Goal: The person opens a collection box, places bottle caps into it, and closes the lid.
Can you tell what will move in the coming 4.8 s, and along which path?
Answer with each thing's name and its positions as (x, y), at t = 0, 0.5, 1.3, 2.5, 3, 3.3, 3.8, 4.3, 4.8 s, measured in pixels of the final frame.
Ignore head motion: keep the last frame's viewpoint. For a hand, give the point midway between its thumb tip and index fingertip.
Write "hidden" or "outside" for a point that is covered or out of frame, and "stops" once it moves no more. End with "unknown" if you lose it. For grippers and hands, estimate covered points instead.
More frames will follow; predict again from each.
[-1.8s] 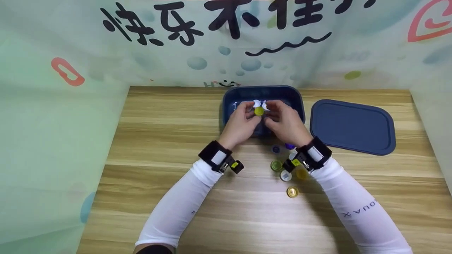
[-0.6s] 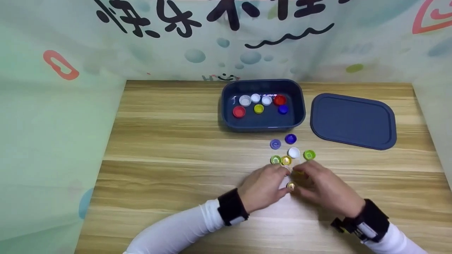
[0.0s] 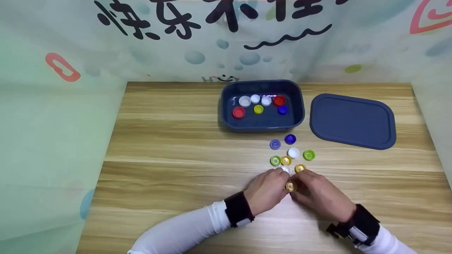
gold bottle cap: (290, 186) (289, 168) (280, 115) (271, 108) stops
white bottle cap: (285, 169) (285, 169) (285, 169) (285, 169) (285, 169) (285, 169) (284, 172) (285, 170) (282, 149)
left hand: (286, 181) (286, 163) (276, 111) (273, 104) (282, 145) (279, 163) (279, 166) (279, 165) (278, 145)
right hand: (290, 183) (289, 165) (279, 110) (282, 104) (287, 142) (288, 162) (286, 168) (285, 167) (281, 145)

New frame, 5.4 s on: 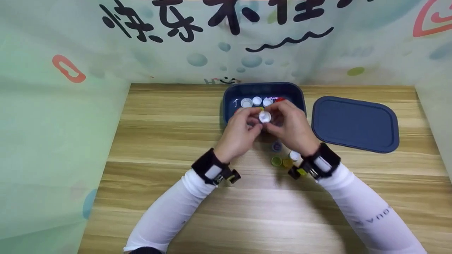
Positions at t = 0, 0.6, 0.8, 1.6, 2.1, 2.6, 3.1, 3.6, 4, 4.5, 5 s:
white bottle cap: (265, 117) (254, 112) (254, 112) (255, 127) stops
green bottle cap: (276, 162) (276, 162) (276, 162) (276, 162) (276, 162) (276, 162) (276, 162) (274, 157) (268, 149) (257, 131) (246, 119)
left hand: (260, 113) (250, 105) (250, 105) (257, 111) (272, 144) (271, 156) (271, 157) (269, 152) (263, 146) (251, 129) (241, 116)
right hand: (264, 113) (256, 108) (255, 108) (265, 112) (274, 142) (275, 155) (277, 157) (273, 154) (267, 146) (255, 128) (245, 115)

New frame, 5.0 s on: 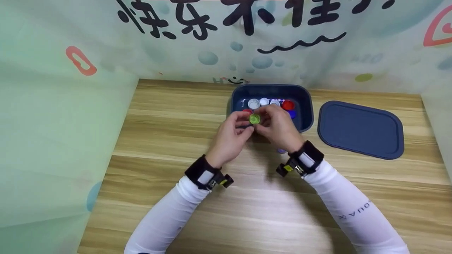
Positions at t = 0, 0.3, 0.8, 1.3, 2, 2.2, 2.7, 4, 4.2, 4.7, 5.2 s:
green bottle cap: (254, 119) (250, 119) (245, 124) stops
translucent purple bottle cap: (281, 150) (281, 150) (281, 150) (281, 150) (281, 150) (282, 147) (281, 148) (270, 121) (266, 118) (261, 112) (259, 117)
left hand: (250, 115) (247, 112) (245, 113) (261, 126) (275, 144) (276, 144) (276, 144) (264, 116) (261, 112) (257, 106) (257, 104)
right hand: (253, 115) (252, 113) (255, 112) (271, 124) (285, 143) (285, 144) (284, 146) (269, 117) (265, 113) (262, 108) (270, 106)

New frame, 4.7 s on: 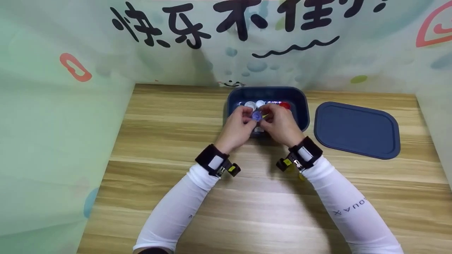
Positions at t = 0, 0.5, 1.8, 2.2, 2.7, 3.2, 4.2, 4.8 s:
gold bottle cap: hidden hidden (290, 167) (288, 167) (288, 162) (289, 151) (291, 122) (292, 118)
left hand: (253, 110) (253, 107) (287, 159) (287, 161) (287, 157) (287, 146) (286, 116) (288, 113)
right hand: (258, 111) (266, 109) (296, 166) (294, 167) (290, 160) (291, 147) (289, 118) (292, 112)

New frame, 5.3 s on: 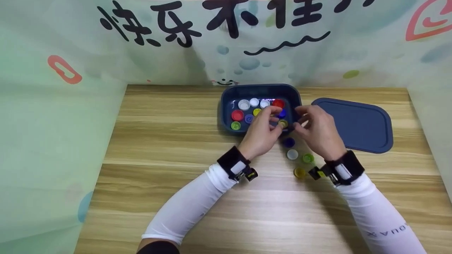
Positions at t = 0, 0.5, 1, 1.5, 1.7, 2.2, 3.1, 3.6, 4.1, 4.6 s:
gold bottle cap: (299, 172) (299, 172) (299, 172) (300, 172) (299, 171) (297, 161) (282, 121) (276, 114) (271, 122) (271, 122)
left hand: (281, 112) (292, 144) (295, 162) (296, 166) (295, 166) (293, 155) (276, 117) (272, 110) (269, 108) (285, 125)
right hand: (294, 113) (303, 140) (301, 166) (299, 169) (298, 169) (298, 157) (280, 117) (278, 109) (281, 107) (296, 120)

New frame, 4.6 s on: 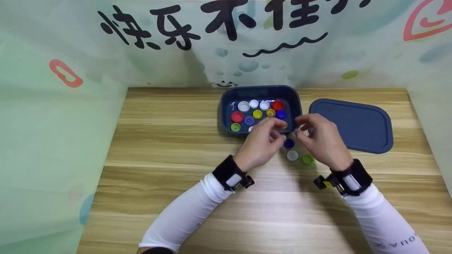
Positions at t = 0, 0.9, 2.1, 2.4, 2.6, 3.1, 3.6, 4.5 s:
white bottle cap: (292, 155) (292, 155) (288, 147) (281, 138) (275, 130) (266, 116) (259, 122) (259, 122)
left hand: (284, 126) (287, 151) (284, 143) (276, 134) (271, 126) (261, 110) (255, 106) (294, 142)
right hand: (295, 121) (295, 152) (289, 144) (281, 135) (274, 127) (266, 113) (267, 108) (305, 140)

